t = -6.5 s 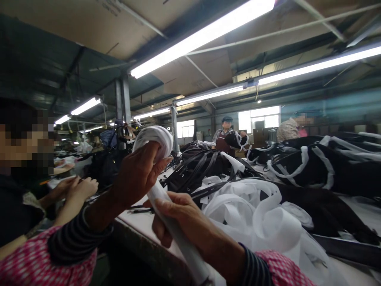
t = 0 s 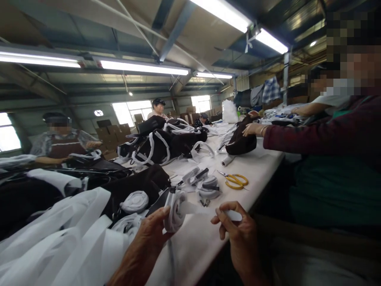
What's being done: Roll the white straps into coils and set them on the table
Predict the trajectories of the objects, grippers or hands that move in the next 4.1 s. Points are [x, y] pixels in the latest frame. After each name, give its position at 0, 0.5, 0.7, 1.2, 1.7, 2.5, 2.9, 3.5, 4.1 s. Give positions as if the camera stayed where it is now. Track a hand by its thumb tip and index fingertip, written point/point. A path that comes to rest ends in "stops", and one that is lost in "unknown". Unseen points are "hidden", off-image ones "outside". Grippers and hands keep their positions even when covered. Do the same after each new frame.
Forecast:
white wrapped strap with black end: [176, 211] [184, 208] [188, 209] [187, 212] [185, 212] [201, 219] [195, 214] [198, 220] [195, 217]
white serrated plastic tie: [214, 213] [207, 227] [215, 227] [213, 231] [208, 229] [220, 257] [212, 257] [205, 280] [207, 230]
left hand: [170, 206]/[176, 208] [185, 207]/[185, 214] [191, 208]/[190, 215] [188, 209]/[189, 218] [185, 207]/[186, 215] [205, 226]/[202, 229] [198, 222]/[196, 225] [199, 235]/[196, 234] [198, 239]/[199, 242]
right hand: [216, 208]/[220, 212] [203, 226]/[208, 230] [213, 229]/[217, 233] [214, 234]/[217, 240] [208, 234]/[209, 237] [197, 218]/[200, 231] [216, 244]/[211, 246] [218, 268]/[201, 269] [204, 230]/[204, 236]

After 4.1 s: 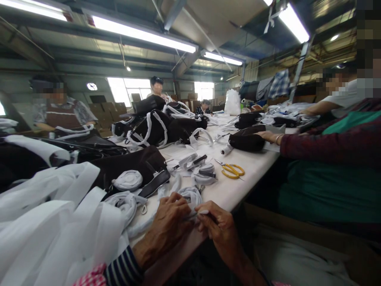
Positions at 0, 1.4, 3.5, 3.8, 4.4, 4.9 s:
white wrapped strap with black end: [189, 200] [184, 208] hidden [182, 198] [186, 201] [183, 206]
white serrated plastic tie: [200, 213] [184, 202] hidden [187, 199] [191, 209] [188, 203]
left hand: [190, 220]/[191, 223] [186, 192]/[183, 202] [195, 208]/[198, 199] [184, 221]/[187, 216] [185, 216]/[189, 216] [184, 211]/[187, 209]
right hand: [198, 213]/[197, 218] [186, 204]/[188, 204] unknown

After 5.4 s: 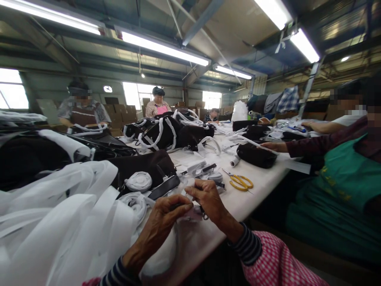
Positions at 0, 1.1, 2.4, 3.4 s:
white wrapped strap with black end: [190, 208] [204, 206] [196, 215] [192, 214]
white serrated plastic tie: [189, 199] [203, 207] [198, 212] [186, 198]
left hand: [192, 205]/[192, 212] [206, 219]/[206, 210] [192, 213]/[196, 221] [183, 215]/[186, 215]
right hand: [185, 188]/[193, 196] [213, 216]/[209, 205] [212, 216]/[198, 215] [195, 216]/[191, 218]

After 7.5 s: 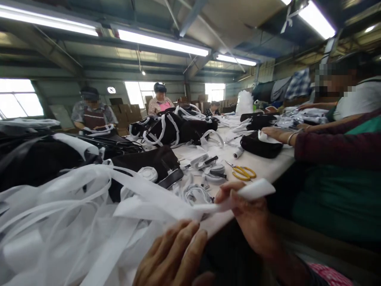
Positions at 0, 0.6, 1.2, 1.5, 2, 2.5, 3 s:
white wrapped strap with black end: [198, 197] [198, 197] [209, 205] [200, 195] [204, 202] [206, 204] [212, 192]
white serrated plastic tie: hidden hidden [207, 204] [202, 196] [205, 201] [207, 204] [203, 191]
long flat white strip: [199, 208] [196, 175] [229, 199] [235, 197] [234, 207] stops
right hand: [229, 194]/[222, 192] [198, 186]/[195, 184] [211, 196]/[212, 194] [217, 180]/[221, 198] [215, 202]/[217, 199] [216, 210]/[213, 200] [218, 198]/[217, 191]

